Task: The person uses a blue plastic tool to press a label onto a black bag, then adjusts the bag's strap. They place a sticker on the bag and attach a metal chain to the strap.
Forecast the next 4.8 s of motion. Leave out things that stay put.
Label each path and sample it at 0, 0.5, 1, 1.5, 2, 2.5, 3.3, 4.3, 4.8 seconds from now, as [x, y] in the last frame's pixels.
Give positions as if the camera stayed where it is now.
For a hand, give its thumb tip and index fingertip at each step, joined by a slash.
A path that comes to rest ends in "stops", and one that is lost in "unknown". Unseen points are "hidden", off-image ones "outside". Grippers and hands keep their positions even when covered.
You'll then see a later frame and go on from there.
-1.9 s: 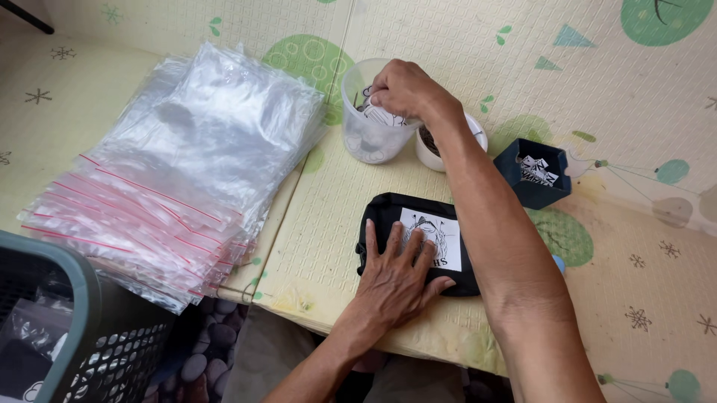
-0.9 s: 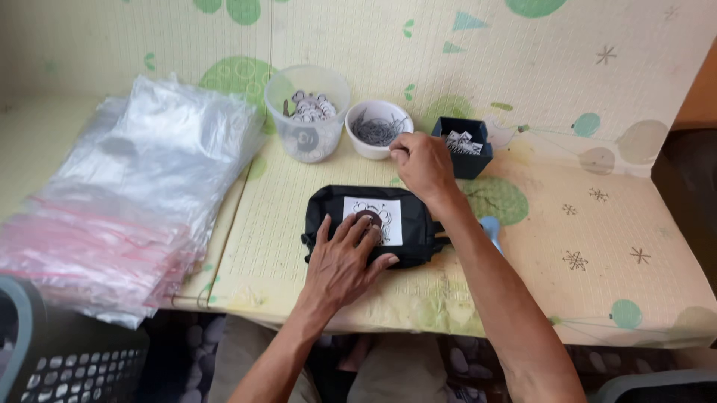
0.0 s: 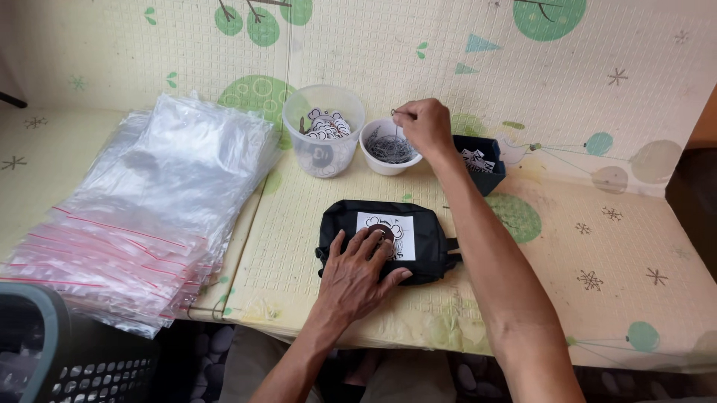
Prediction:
short metal ball chain: [395, 130] [414, 206] [375, 233] [376, 247] [377, 248] [376, 252] [410, 256] [457, 272] [456, 267]
small NAWRI label: hidden hidden hidden [491, 150] [483, 140] [403, 222] [407, 251] [388, 240] [388, 240]
left hand: [409, 271]/[392, 242] [401, 259]/[387, 236] [380, 249]/[369, 229] [380, 250]/[383, 251] [379, 253]/[383, 255] [379, 256]/[383, 256] [406, 249]/[411, 243] [461, 269]/[445, 259] [455, 265]/[451, 257]
right hand: [398, 113]/[393, 114] [410, 188]/[405, 187] [369, 239]/[366, 232] [495, 147]/[495, 141] [496, 140]/[499, 135] [396, 210]/[385, 213] [415, 255]/[411, 245] [454, 280]/[454, 271] [458, 275]/[453, 264]

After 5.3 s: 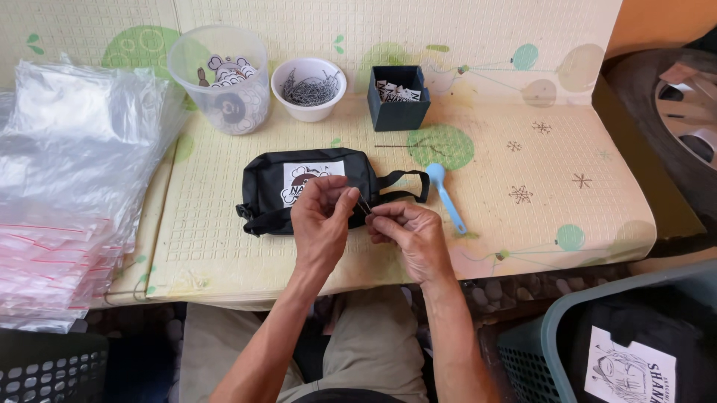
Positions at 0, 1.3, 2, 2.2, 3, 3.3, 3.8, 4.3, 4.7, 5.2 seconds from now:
short metal ball chain: [364, 205] [370, 231] [367, 231] [366, 232] [372, 231] [367, 234] [370, 235] [367, 231] [369, 230] [371, 228]
left hand: [353, 190]/[345, 180] [363, 237]/[364, 234] [363, 240]/[366, 238] [364, 239]/[367, 237] [362, 236]/[364, 228] [364, 239]/[369, 230] [365, 239]/[367, 233] [363, 237]/[361, 225] [359, 233]/[359, 227] [354, 228]/[357, 225]
right hand: [373, 220]/[373, 210] [380, 230]/[383, 215] [372, 234]/[372, 224] [371, 233]/[369, 227] [384, 223]/[383, 225] [375, 231]/[373, 230] [372, 233]/[370, 230] [370, 237]/[369, 226] [383, 226]/[380, 230] [390, 224]/[388, 230]

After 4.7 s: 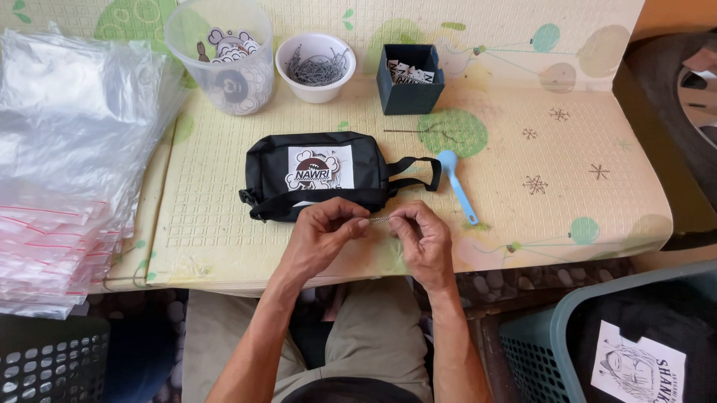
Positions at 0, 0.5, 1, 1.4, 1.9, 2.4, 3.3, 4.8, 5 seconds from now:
short metal ball chain: [379, 219] [381, 217] [378, 219] [380, 226] [367, 228] [373, 230] [386, 200] [366, 195] [364, 195]
left hand: [368, 223]/[368, 216] [363, 217]/[366, 214] [357, 216]/[363, 203] [362, 225]/[363, 208] [366, 224]/[356, 216] [368, 228]/[359, 213] [357, 195]/[361, 198] [358, 194]/[358, 193] [357, 196]/[355, 195]
right hand: [394, 216]/[390, 220] [401, 214]/[398, 220] [398, 217]/[394, 225] [391, 224]/[401, 202] [370, 229]/[369, 228] [375, 229]/[375, 229] [393, 199]/[391, 202] [372, 195]/[372, 193] [369, 194]/[370, 193]

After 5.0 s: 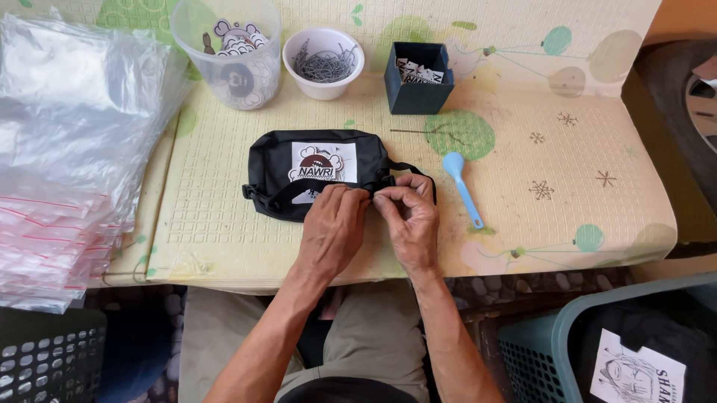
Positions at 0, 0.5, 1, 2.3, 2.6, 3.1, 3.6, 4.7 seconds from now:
left hand: [365, 197]/[363, 196] [368, 195]/[366, 199] [365, 201]/[368, 200] [362, 203]/[363, 208] [364, 202]/[366, 208] [362, 203]/[366, 206] [362, 206]/[362, 204] [352, 189]/[360, 186]

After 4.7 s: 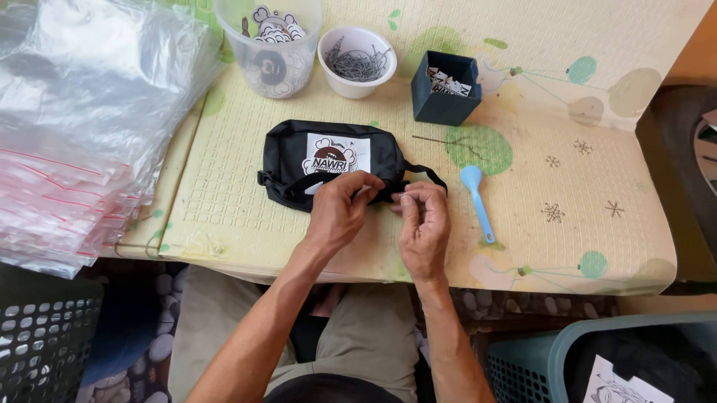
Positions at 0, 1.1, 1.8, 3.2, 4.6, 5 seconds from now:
short metal ball chain: [382, 194] [399, 190] [383, 192] [390, 202] stops
left hand: [372, 189]/[381, 186] [383, 191]/[391, 184] [380, 194]/[384, 187] [386, 202]/[386, 198] [382, 203]/[380, 202] [384, 207]/[381, 204]
right hand: [408, 195]/[404, 197] [410, 190]/[410, 194] [390, 191]/[387, 195] [396, 201]/[393, 198] [392, 210]/[394, 205] [392, 211]/[398, 191]

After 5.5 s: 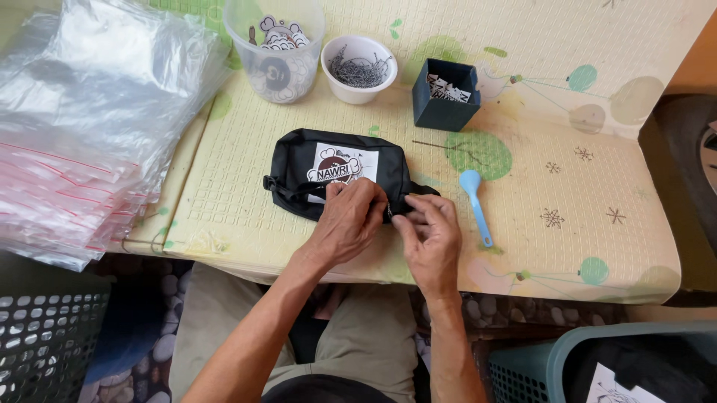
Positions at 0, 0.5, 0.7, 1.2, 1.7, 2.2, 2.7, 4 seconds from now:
left hand: [383, 207]/[381, 204] [381, 208]/[380, 204] [383, 208]/[380, 203] [381, 209]/[378, 205] [379, 209]/[378, 204] [379, 210]/[378, 206] [381, 210]/[378, 205] [328, 194]/[322, 175]
right hand: [398, 215]/[408, 197] [394, 226]/[406, 222] [395, 224]/[402, 223] [399, 223]/[399, 231] [420, 211]/[416, 209] [393, 223]/[399, 220] [392, 210]/[387, 206] [389, 206]/[388, 209]

